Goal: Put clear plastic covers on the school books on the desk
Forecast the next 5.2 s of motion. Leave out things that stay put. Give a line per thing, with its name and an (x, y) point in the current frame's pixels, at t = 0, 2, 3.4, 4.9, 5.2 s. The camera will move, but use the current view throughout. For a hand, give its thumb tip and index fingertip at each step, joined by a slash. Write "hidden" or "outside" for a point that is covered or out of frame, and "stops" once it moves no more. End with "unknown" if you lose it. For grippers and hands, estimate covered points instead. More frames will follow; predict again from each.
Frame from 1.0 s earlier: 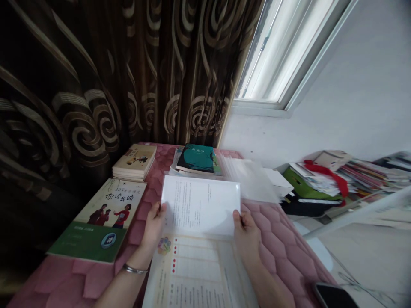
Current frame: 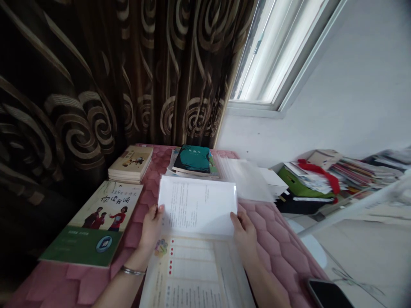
blue school book: (196, 240) (197, 238) (195, 239) (193, 243) (189, 245)
clear plastic book cover: (198, 209) (197, 209) (197, 210) (192, 217) (189, 219)
left hand: (164, 206)/(161, 215) (162, 208)/(160, 216) (162, 209)/(163, 215) outside/(219, 306) outside
right hand: (231, 213)/(233, 222) (231, 216)/(232, 225) (229, 216)/(230, 224) (222, 214)/(217, 210) (221, 215)/(216, 212)

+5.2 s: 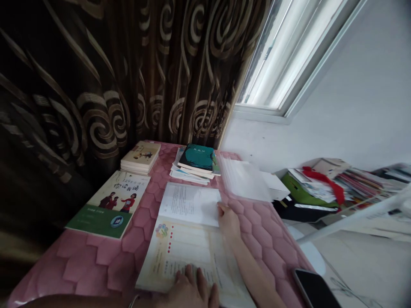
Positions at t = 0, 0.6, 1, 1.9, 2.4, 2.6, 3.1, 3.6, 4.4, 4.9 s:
left hand: (203, 297)/(214, 286) (189, 215)/(189, 200) (188, 213)/(187, 200) (192, 195)/(188, 184) (187, 200)/(187, 186) (187, 196)/(187, 184) (180, 190)/(172, 181) (176, 194)/(171, 185) (175, 212)/(173, 202) (174, 212)/(172, 204)
right hand: (220, 208)/(216, 205) (221, 209)/(217, 204) (213, 206)/(213, 199) (195, 217)/(194, 205) (179, 194)/(183, 185) (182, 191)/(186, 184) (204, 193)/(211, 187) (203, 193)/(210, 187) (166, 187)/(173, 186) (164, 194)/(170, 193)

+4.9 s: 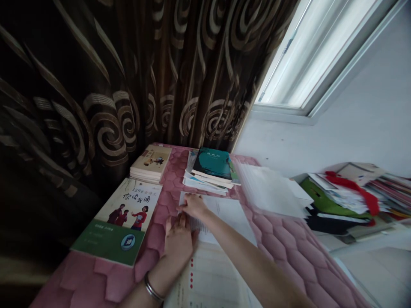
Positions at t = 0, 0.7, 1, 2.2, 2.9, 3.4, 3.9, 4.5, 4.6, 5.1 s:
blue school book: (209, 248) (209, 248) (209, 248) (213, 252) (193, 251) stops
clear plastic book cover: (214, 223) (214, 223) (214, 223) (211, 224) (195, 225) stops
left hand: (191, 229)/(188, 218) (192, 229)/(187, 218) (191, 229)/(188, 216) (220, 237)/(217, 223) (230, 243)/(226, 226) (238, 246)/(231, 225) stops

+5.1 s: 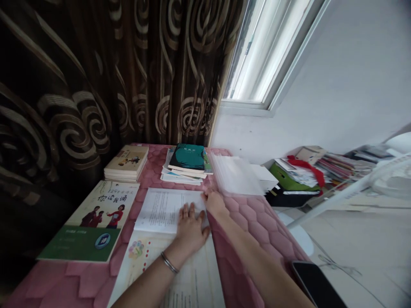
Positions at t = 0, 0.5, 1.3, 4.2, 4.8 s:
blue school book: (170, 238) (176, 239) (174, 239) (204, 234) (206, 232)
clear plastic book cover: (171, 215) (174, 215) (176, 216) (228, 234) (232, 232)
left hand: (209, 228)/(203, 212) (192, 212)/(191, 200) (164, 203)/(168, 194) (150, 243)/(162, 244) (188, 230)/(190, 216)
right hand: (204, 195)/(205, 195) (201, 211)/(197, 209) (162, 200)/(170, 191) (255, 240)/(268, 249) (260, 229)/(245, 228)

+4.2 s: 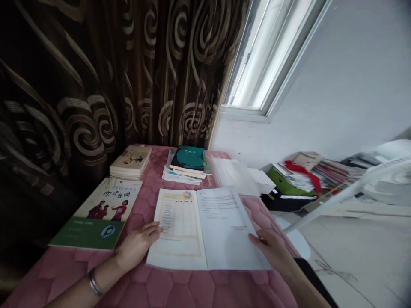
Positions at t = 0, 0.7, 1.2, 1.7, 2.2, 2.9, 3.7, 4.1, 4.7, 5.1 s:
blue school book: (202, 228) (204, 226) (200, 224) (182, 222) (175, 226) (179, 227) stops
clear plastic book cover: (225, 228) (228, 226) (225, 217) (182, 222) (175, 226) (179, 227) stops
left hand: (152, 235)/(163, 236) (187, 223)/(190, 211) (212, 214)/(206, 205) (173, 208)/(194, 213) (158, 221)/(159, 217) (146, 236)/(153, 222) (147, 236)/(154, 223) (145, 238)/(154, 222) (146, 239)/(153, 222) (152, 229)/(157, 221)
right hand: (250, 234)/(261, 243) (253, 223)/(241, 224) unknown

